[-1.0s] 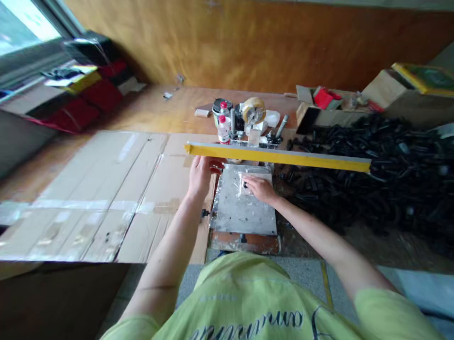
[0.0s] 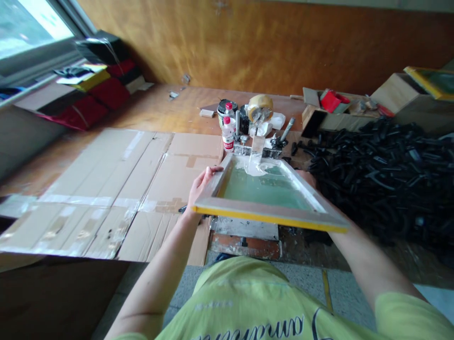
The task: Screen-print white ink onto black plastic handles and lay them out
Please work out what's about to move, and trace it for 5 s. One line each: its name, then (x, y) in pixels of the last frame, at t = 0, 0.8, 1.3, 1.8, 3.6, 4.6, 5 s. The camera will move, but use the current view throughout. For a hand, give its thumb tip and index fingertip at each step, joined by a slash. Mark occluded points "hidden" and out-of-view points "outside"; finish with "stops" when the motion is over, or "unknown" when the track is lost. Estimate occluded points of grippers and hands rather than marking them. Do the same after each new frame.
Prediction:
screen-printing frame with yellow edge: (261, 190) (252, 201) (253, 205) (271, 155) (260, 198) (251, 203) (256, 200)
small wooden squeegee: (258, 145) (250, 187) (251, 176) (261, 147) (261, 147) (248, 194) (267, 145)
left hand: (211, 170)/(221, 173) (223, 200)/(220, 192) (223, 199)/(219, 190) (207, 147)/(221, 151) (212, 184)/(220, 182) (223, 203)/(219, 195) (214, 188)/(220, 184)

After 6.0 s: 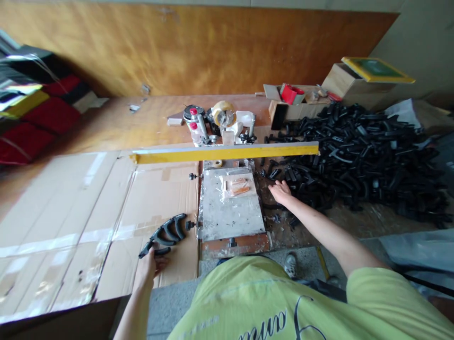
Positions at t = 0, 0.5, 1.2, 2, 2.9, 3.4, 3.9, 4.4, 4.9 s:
screen-printing frame with yellow edge: (227, 151) (227, 151) (232, 193) (233, 201) (232, 154) stops
small wooden squeegee: (228, 138) (228, 138) (228, 138) (224, 185) (226, 142) stops
bunch of curved black plastic handles: (175, 228) (175, 228) (175, 228) (175, 228) (175, 228) (175, 228) (175, 228) (175, 228) (164, 233)
curved black plastic handle: hidden (275, 180) hidden hidden (236, 185) (193, 229) (145, 257) (144, 257) hidden
left hand: (157, 246)/(162, 253) (154, 217)/(160, 224) (178, 188)/(193, 188) (202, 209)/(199, 202) (167, 157)/(184, 154) (186, 223)/(195, 228) (145, 256)/(159, 259) (148, 251)/(154, 258) (180, 229)/(167, 234)
right hand: (273, 191)/(268, 191) (277, 181)/(278, 177) (264, 170)/(259, 177) (234, 184)/(234, 186) (252, 172)/(251, 167) (227, 211)/(218, 212) (268, 183)/(267, 180) (236, 188)/(232, 185) (232, 191)/(229, 186)

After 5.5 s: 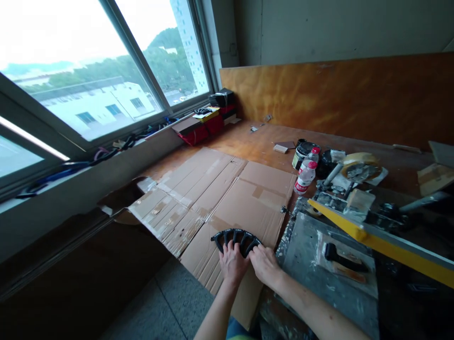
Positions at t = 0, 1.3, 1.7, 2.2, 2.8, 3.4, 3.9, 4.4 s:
screen-printing frame with yellow edge: (372, 234) (372, 234) (372, 234) (372, 234) (344, 282) (330, 276) (332, 277) (341, 288)
small wooden squeegee: (358, 204) (358, 204) (358, 204) (358, 204) (358, 204) (359, 236) (358, 269) (371, 234)
bunch of curved black plastic handles: (238, 240) (246, 165) stops
curved black plastic handle: (345, 259) hidden (351, 262) (364, 275) hidden hidden hidden hidden
left hand: (247, 251)/(239, 245) (243, 192)/(237, 186) (252, 212)/(245, 202) (268, 219)/(263, 218) (310, 261)/(306, 252) (295, 271)/(288, 253) (298, 274)/(290, 255) (307, 275)/(295, 250)
right hand: (256, 257)/(251, 257) (241, 242)/(240, 237) (332, 263)/(330, 244) (337, 270)/(333, 248) (433, 280)/(421, 264) (360, 239)/(357, 233) (355, 267)/(353, 270) (355, 234)/(351, 213)

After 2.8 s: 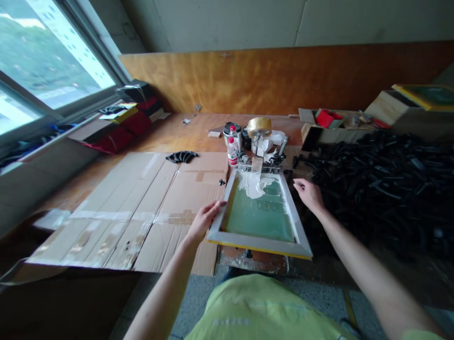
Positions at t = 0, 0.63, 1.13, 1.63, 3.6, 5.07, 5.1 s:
screen-printing frame with yellow edge: (258, 210) (257, 213) (256, 212) (257, 213) (259, 207) (261, 190) (263, 185)
small wooden squeegee: (257, 165) (261, 178) (254, 195) (255, 171) (258, 159) stops
left hand: (220, 202)/(226, 200) (227, 218)/(226, 211) (227, 218)/(226, 211) (224, 212)/(223, 204) (219, 195)/(226, 195) (214, 180)/(224, 180) (215, 175)/(224, 175)
right hand: (291, 184)/(288, 179) (261, 179)/(261, 177) (259, 197)/(258, 199) (257, 177)/(251, 165) (287, 190)/(282, 187) (284, 159)/(285, 152) (288, 162)/(289, 157)

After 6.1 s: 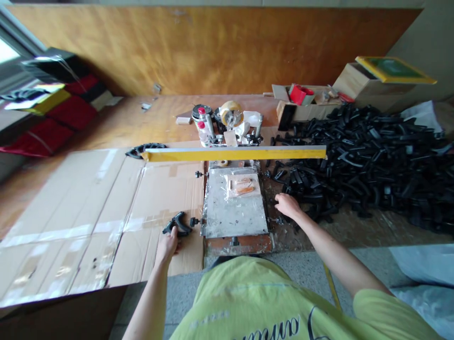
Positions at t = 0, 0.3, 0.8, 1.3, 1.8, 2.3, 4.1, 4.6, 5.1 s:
screen-printing frame with yellow edge: (236, 153) (236, 153) (236, 197) (237, 200) (237, 201) (239, 192) hidden (239, 200) (239, 201)
small wooden squeegee: (231, 139) (231, 139) (231, 139) (229, 168) (230, 185) (232, 145) (232, 145) (233, 163) (233, 181)
curved black plastic handle: hidden (247, 184) hidden hidden hidden hidden (161, 236) stops
left hand: (176, 229)/(178, 241) (168, 183)/(176, 186) (188, 190)/(200, 188) (207, 209)/(206, 202) (206, 207)/(205, 201) (185, 188)/(196, 184) unknown
right hand: (278, 204)/(277, 202) (254, 186)/(247, 182) (269, 171)/(265, 176) (235, 171)/(234, 171) (239, 185)/(235, 187) (249, 143)/(248, 132) (246, 189)/(243, 181) (234, 167)/(232, 165) (239, 182)/(235, 184)

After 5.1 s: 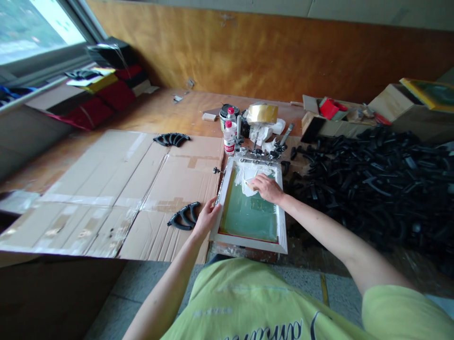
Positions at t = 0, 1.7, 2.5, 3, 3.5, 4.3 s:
screen-printing frame with yellow edge: (251, 205) (263, 155) (269, 157) (251, 203) (250, 203) hidden
small wooden squeegee: (253, 184) (258, 143) (258, 143) (255, 159) (255, 185) (258, 145)
curved black plastic handle: hidden (292, 184) (253, 188) hidden hidden (257, 188)
left hand: (221, 205)/(218, 198) (176, 232)/(179, 242) (210, 151)/(221, 154) (223, 207)/(217, 197) (222, 207)/(220, 200) unknown
right hand: (258, 186)/(253, 188) (294, 188)/(291, 185) (253, 194)/(250, 181) (259, 165)/(258, 155) (258, 187)/(257, 189) (288, 162)/(287, 162)

